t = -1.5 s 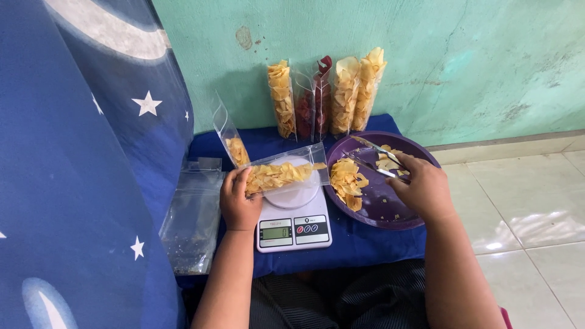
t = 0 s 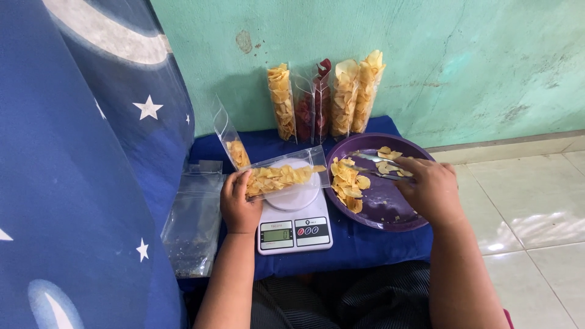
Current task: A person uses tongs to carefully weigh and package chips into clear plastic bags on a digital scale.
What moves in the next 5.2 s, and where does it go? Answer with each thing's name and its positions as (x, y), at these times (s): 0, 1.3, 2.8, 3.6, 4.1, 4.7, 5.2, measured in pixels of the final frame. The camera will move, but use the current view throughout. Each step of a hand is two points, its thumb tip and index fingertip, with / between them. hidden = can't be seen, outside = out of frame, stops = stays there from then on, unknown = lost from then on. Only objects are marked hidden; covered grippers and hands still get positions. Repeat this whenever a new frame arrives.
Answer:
metal tongs: (388, 167) (366, 168) (383, 168) (359, 176) (336, 181) (360, 172) (378, 163)
right hand: (396, 183)/(396, 160) (378, 172)/(376, 165) (387, 181)/(395, 170) (371, 189)/(366, 168) (352, 187)/(343, 175) (374, 176)/(367, 167) (397, 168)/(392, 159)

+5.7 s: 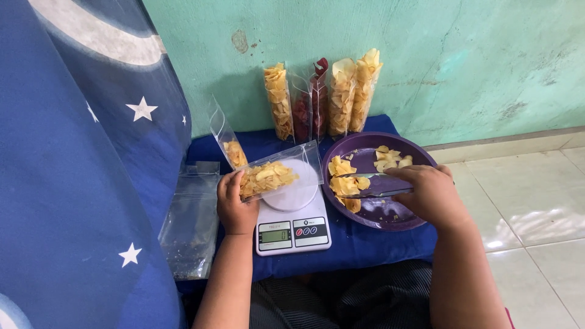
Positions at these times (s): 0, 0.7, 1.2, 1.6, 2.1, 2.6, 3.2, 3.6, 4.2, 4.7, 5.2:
clear zip bag of yellow chips: (280, 173) (280, 173) (280, 173) (281, 173) (281, 174) (284, 175) (289, 180) (283, 175) (278, 168) (269, 161) (275, 158)
metal tongs: (382, 184) (393, 191) (397, 185) (391, 197) (372, 192) (367, 172) (334, 183) (359, 168) (376, 170) stops
left hand: (253, 187)/(244, 171) (250, 188)/(244, 171) (251, 188)/(244, 170) (253, 196)/(244, 171) (253, 185)/(245, 170) (252, 185)/(244, 171) (250, 190)/(250, 171) (250, 187)/(244, 171) (255, 188)/(244, 172) (282, 195)/(265, 177) (280, 196)/(264, 179)
right hand: (396, 198)/(388, 173) (407, 201)/(406, 187) (407, 197)/(409, 183) (406, 211)/(404, 195) (386, 205)/(386, 185) (369, 187)/(369, 162) (347, 187)/(341, 178) (374, 174)/(372, 165) (387, 190)/(394, 169) (374, 181)/(389, 174) (376, 180)/(389, 183)

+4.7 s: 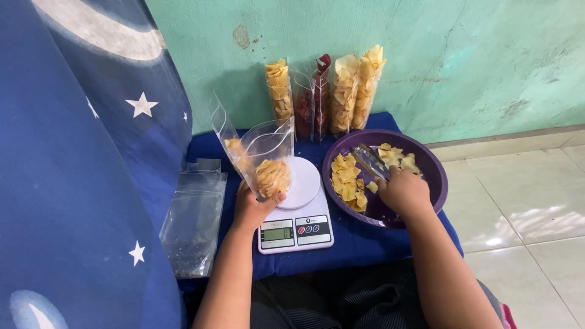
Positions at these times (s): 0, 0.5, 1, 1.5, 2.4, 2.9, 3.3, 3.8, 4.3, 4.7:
clear zip bag of yellow chips: (270, 160) (276, 157) (282, 154) stops
left hand: (283, 195)/(266, 176) (281, 195)/(265, 178) (230, 177)/(255, 178) (232, 176)/(256, 179) (235, 177)/(257, 180) (235, 177)/(257, 180) (230, 176)/(252, 177) stops

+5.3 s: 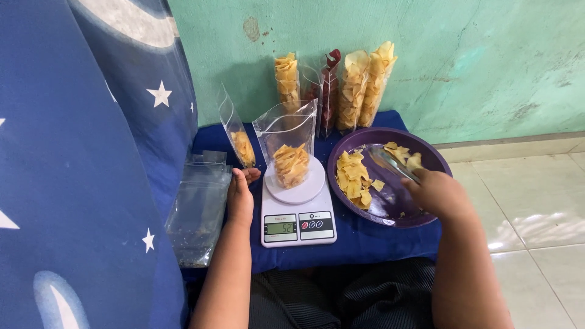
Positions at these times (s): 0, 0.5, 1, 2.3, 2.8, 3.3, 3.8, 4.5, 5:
metal tongs: (398, 167) (397, 186) (390, 167) (383, 161) (384, 156) (386, 157) (382, 163) stops
right hand: (404, 181)/(412, 177) (408, 196)/(418, 201) (395, 179)/(405, 175) (384, 175)/(395, 171) (383, 172)/(397, 170) (383, 172)/(399, 171) (381, 178)/(399, 178) stops

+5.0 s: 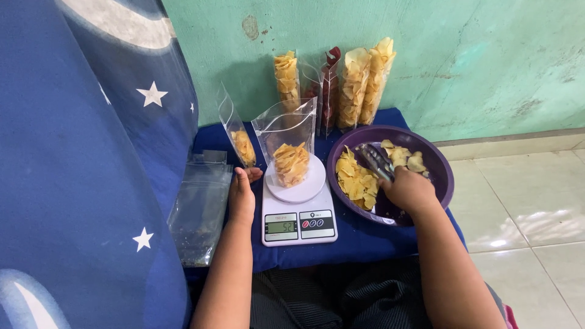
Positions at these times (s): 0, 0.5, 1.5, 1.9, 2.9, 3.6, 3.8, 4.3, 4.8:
clear zip bag of yellow chips: (288, 146) (288, 146) (300, 147) (289, 154) (294, 160) (297, 167) (299, 171) (300, 173) (295, 165)
metal tongs: (379, 164) (377, 166) (391, 140) (383, 151) (379, 151) (368, 164) (349, 170) (340, 173) (368, 158)
left hand: (236, 169)/(259, 171) (235, 168)/(258, 171) (289, 177)/(273, 155) (263, 173)/(257, 158) (259, 172)/(255, 157) (262, 174)/(262, 159) (262, 174)/(265, 161) (262, 174)/(265, 161) (260, 172)/(256, 158)
right hand: (379, 181)/(396, 177) (373, 184)/(394, 180) (394, 160)/(411, 136) (401, 160)/(403, 145) (397, 164)/(398, 145) (381, 170)/(376, 157) (367, 177)/(362, 163) (360, 174)/(353, 168) (388, 163)/(385, 155)

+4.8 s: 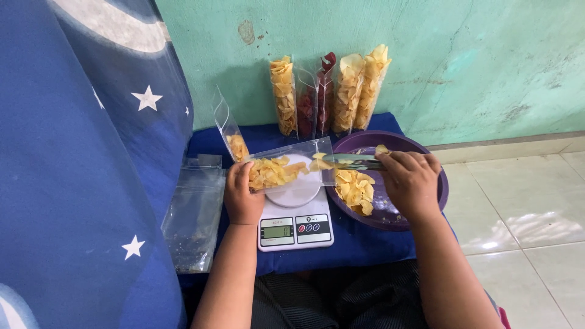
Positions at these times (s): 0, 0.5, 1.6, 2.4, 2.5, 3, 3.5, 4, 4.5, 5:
clear zip bag of yellow chips: (291, 168) (280, 158) (283, 146) stops
metal tongs: (364, 162) (379, 169) (361, 177) (373, 168) (374, 168) (373, 167) (369, 174) (378, 166) stops
left hand: (256, 175)/(252, 162) (256, 178)/(241, 162) (273, 180)/(266, 172) (256, 175)/(256, 174) (254, 175)/(255, 174) (252, 173)/(255, 173) (250, 170)/(255, 174) (252, 170)/(256, 174) (247, 169)/(257, 174) (257, 175)/(254, 167)
right hand: (383, 167)/(380, 158) (396, 181)/(394, 165) (372, 193)/(375, 174) (377, 185)/(389, 179) (377, 185)/(389, 178) (378, 183)/(389, 179) (379, 191)/(386, 166) (387, 188)/(395, 163) (383, 183)/(393, 178) (378, 182)/(391, 182)

